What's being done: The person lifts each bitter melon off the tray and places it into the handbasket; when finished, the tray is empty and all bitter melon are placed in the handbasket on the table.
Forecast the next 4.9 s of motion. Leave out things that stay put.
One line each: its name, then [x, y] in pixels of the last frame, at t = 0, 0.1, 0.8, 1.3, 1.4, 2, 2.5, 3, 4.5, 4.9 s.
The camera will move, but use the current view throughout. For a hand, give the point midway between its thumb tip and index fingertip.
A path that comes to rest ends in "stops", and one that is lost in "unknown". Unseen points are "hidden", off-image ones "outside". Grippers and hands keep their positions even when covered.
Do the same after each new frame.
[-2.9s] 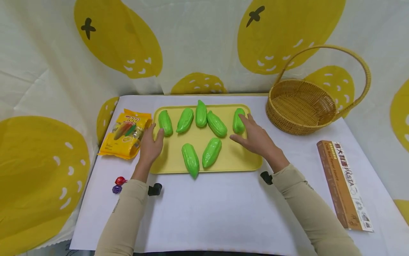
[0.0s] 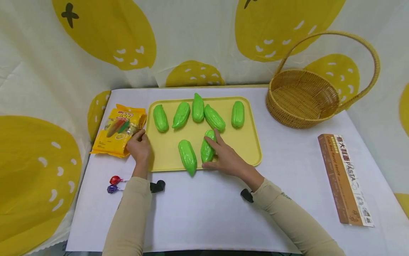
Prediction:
green bitter melon: [207, 146] [207, 146] [230, 126] [281, 94] [287, 92] [307, 91] [304, 99] [307, 103] [309, 107] [312, 106]
right hand: [208, 151] [208, 151] [230, 131] [278, 98] [286, 94] [307, 90] [305, 97] [308, 103] [309, 103] [307, 99]

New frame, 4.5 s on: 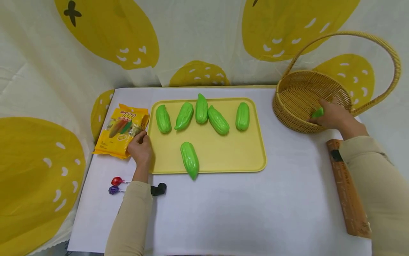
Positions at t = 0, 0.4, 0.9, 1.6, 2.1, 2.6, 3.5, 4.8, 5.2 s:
green bitter melon: [319, 112] [326, 108] stops
green bitter melon: [190, 159] [190, 159] [190, 159] [190, 159] [190, 159] [188, 159] [196, 148] [290, 89] [308, 92]
right hand: [319, 107] [317, 102] [279, 109] [202, 157] [187, 167] [187, 168] [194, 155] [289, 92] [308, 89]

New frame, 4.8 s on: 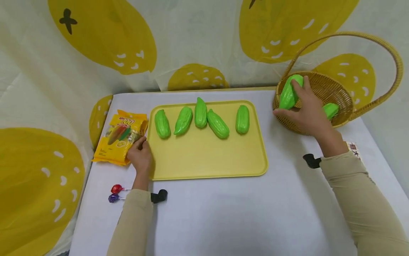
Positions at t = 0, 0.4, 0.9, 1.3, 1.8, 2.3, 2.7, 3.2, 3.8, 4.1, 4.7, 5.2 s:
green bitter melon: [290, 92] [309, 94] [308, 102] [307, 105] [307, 106] [307, 107] stops
right hand: [289, 94] [308, 91] [307, 98] [306, 102] [307, 102] [308, 102] [308, 93] [277, 99] [247, 118] [244, 119] [240, 121] [240, 122]

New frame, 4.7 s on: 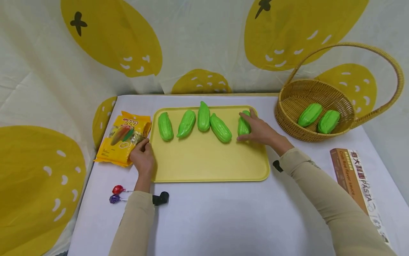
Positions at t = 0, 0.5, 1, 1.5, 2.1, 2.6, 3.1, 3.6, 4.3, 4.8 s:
green bitter melon: [243, 124] [243, 125] [243, 124] [249, 116] [262, 110] [279, 102] [298, 97] [302, 100] [294, 102] [296, 105]
right hand: [243, 126] [243, 127] [243, 127] [248, 120] [262, 113] [278, 103] [299, 97] [305, 96] [297, 98] [299, 100]

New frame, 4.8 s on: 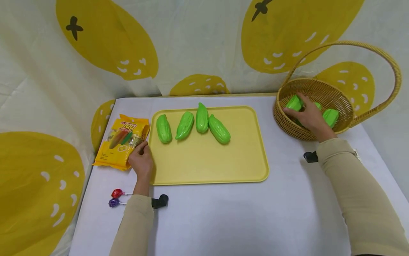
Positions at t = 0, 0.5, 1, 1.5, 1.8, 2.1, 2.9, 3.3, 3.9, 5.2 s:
right hand: [297, 99] [297, 104] [297, 106] [296, 105] [295, 106] [295, 107] [302, 97] [286, 91] [242, 113] [218, 133]

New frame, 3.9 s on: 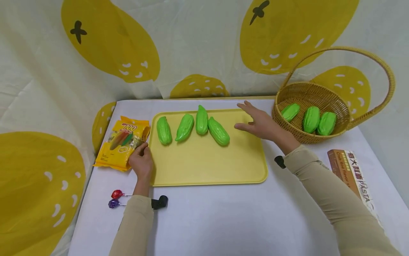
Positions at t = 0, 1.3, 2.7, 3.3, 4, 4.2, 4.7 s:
green bitter melon: [219, 132] [217, 132] [230, 125] [256, 112] [296, 104] [302, 105] [303, 110]
right hand: [241, 115] [217, 135] [231, 128] [259, 113] [300, 103] [307, 103] [305, 108]

